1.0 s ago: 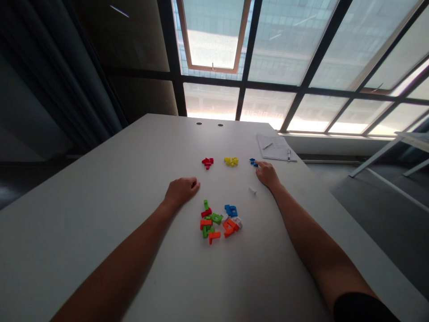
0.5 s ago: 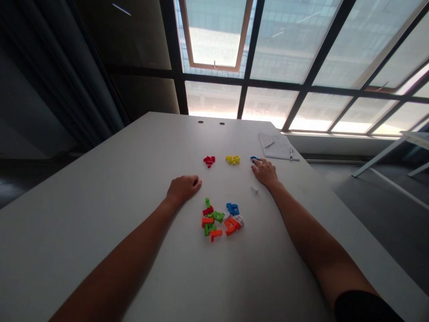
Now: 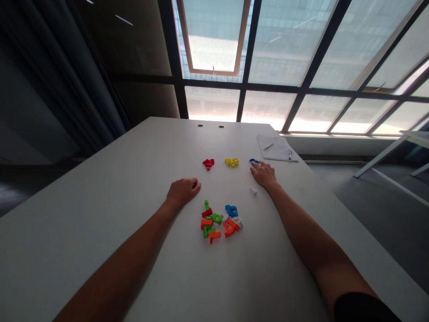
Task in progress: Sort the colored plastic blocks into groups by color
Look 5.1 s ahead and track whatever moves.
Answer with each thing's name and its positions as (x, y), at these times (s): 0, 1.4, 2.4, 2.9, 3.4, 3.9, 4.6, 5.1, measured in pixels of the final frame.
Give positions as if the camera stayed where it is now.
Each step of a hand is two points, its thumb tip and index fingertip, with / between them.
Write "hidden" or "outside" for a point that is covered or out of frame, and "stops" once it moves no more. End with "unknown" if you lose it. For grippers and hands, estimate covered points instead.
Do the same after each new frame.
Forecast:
blue block: (233, 213) (252, 168) (249, 165) stops
blue block: (228, 208) (228, 208) (228, 208) (228, 208) (228, 208) (228, 208) (256, 167) (255, 165)
right hand: (251, 168)/(253, 162) (254, 168)/(252, 167) (254, 172)/(249, 165) (252, 171)/(251, 162) (250, 170)/(246, 166) (232, 207)/(225, 206) (256, 172)/(257, 168) (255, 171)/(255, 168)

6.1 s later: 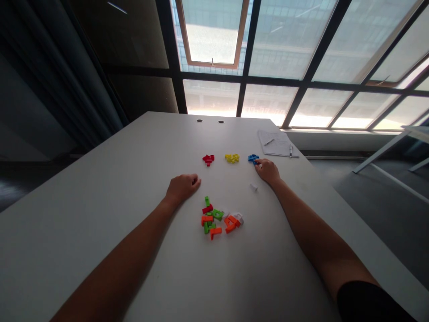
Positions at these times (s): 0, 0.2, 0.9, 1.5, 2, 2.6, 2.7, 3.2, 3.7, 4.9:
white block: (254, 187) (254, 187) (254, 187) (254, 187) (254, 187) (254, 187) (254, 187) (254, 185) (255, 180) (258, 179)
white block: (227, 213) (227, 213) (227, 213) (227, 213) (235, 190) (252, 178) (256, 179) (256, 179) (255, 175) (259, 176)
right hand: (256, 166)/(254, 161) (256, 166)/(254, 159) (255, 163)/(253, 161) (228, 214)/(220, 212) (238, 192)/(232, 190) (254, 178)/(251, 177) (257, 180)/(256, 178) (257, 191)/(248, 180) (252, 176)/(249, 175) (260, 184)/(253, 178)

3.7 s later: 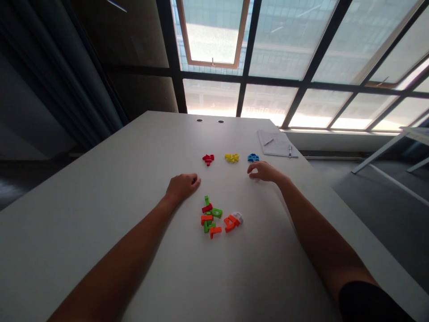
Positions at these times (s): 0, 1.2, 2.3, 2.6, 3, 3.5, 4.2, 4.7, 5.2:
white block: (238, 216) (238, 216) (237, 213) (244, 202) (255, 191) (266, 174) (263, 176) stops
right hand: (251, 176)/(248, 175) (260, 184)/(252, 178) (241, 219)/(233, 213) (247, 207)/(242, 202) (259, 196)/(252, 191) (269, 176)/(268, 173) (263, 176)/(262, 174) (261, 175)/(261, 173) (237, 225)/(229, 221)

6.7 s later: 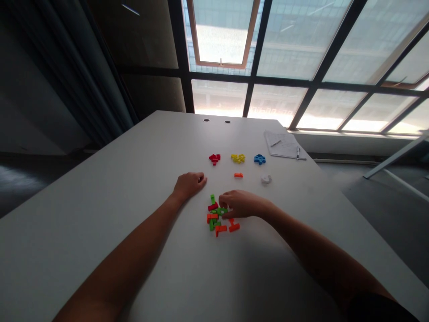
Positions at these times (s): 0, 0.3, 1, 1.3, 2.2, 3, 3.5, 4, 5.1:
green block: (223, 211) (234, 188) (225, 184) (214, 175) stops
green block: (212, 199) (212, 199) (212, 199) (212, 199) (214, 179) stops
red block: (212, 207) (212, 207) (212, 207) (212, 207) (212, 207) (212, 207) (212, 207) (215, 203) (220, 162)
right hand: (224, 219)/(224, 211) (237, 193)/(236, 189) (228, 186)/(226, 185) (217, 178)/(215, 176) (219, 181)/(216, 182) (215, 178)/(211, 175) (215, 188)/(211, 188) (221, 201)/(216, 202) (222, 163)/(221, 162)

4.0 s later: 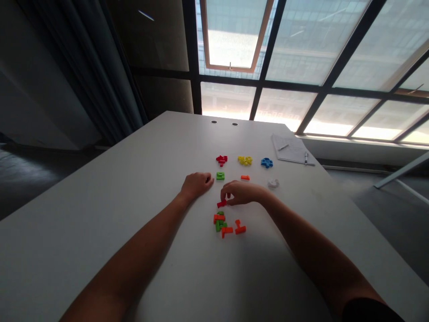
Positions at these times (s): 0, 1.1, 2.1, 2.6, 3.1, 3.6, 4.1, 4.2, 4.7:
red block: (222, 204) (227, 164) stops
green block: (223, 224) (223, 224) (227, 213) (231, 216) (235, 202) (222, 183) stops
orange block: (219, 217) (219, 217) (225, 211) (227, 215) (231, 217) stops
right hand: (227, 202)/(223, 203) (229, 165)/(228, 164) (232, 210)/(227, 212) (235, 212)/(229, 213) (238, 201)/(233, 201) (228, 185)/(225, 183) (227, 183)/(225, 180) stops

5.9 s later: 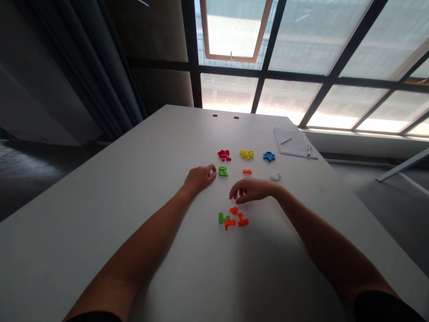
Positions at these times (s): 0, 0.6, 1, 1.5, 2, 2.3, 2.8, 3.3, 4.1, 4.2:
orange block: (233, 210) (243, 183) (244, 180) (248, 176) (252, 165) (253, 169) (252, 172) stops
orange block: (243, 221) (243, 221) (243, 221) (243, 221) (243, 221) (243, 221) (243, 221) (243, 221) (242, 197) (244, 190)
right hand: (236, 203)/(230, 200) (247, 181)/(244, 180) (251, 182)/(247, 180) (254, 175)/(252, 176) (255, 167)/(255, 166) (257, 171)/(256, 166) (254, 175)/(254, 172) (256, 170)/(254, 172) (245, 203)/(238, 197) (247, 195)/(239, 190)

